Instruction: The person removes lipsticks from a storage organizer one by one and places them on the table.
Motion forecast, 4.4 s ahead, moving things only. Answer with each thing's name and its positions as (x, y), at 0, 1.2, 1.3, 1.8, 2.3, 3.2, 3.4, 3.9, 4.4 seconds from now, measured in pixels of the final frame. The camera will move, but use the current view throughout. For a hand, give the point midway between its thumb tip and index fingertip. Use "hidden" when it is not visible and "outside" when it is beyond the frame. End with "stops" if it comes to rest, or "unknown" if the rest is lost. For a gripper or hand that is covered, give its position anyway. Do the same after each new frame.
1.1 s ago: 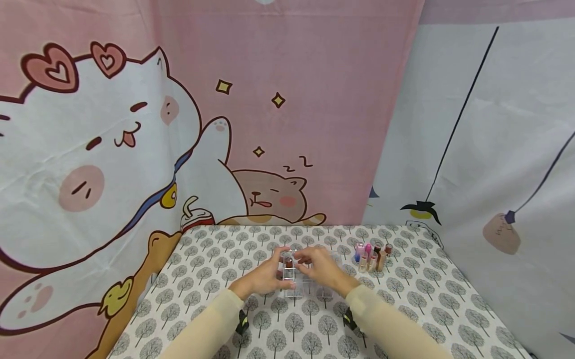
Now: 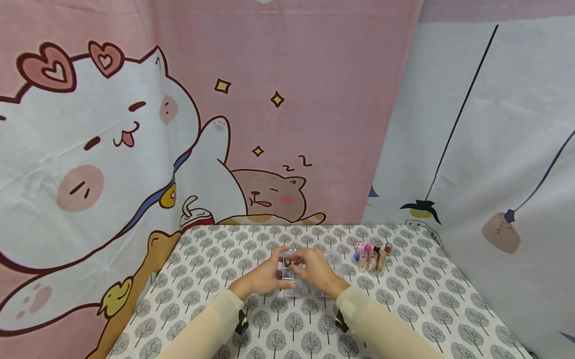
reddish-brown lipstick with silver top: (287, 263) (288, 262) (287, 262) (288, 261) (291, 258) (296, 253) (298, 253) (301, 253) (305, 253)
right hand: (294, 264) (294, 263) (294, 263) (295, 260) (297, 256) (302, 251) (304, 251) (307, 251) (312, 251)

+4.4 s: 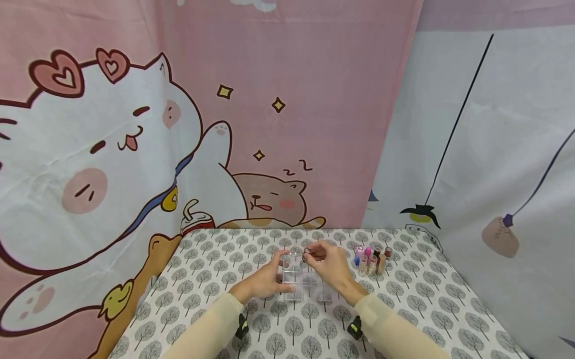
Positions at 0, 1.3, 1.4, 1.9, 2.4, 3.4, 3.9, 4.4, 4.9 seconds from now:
reddish-brown lipstick with silver top: (305, 256) (319, 256) (320, 256) (328, 253) (339, 251) (365, 244) (383, 242) (393, 245) (395, 250)
right hand: (312, 254) (325, 254) (327, 254) (335, 251) (347, 248) (375, 241) (395, 238) (404, 241) (406, 246)

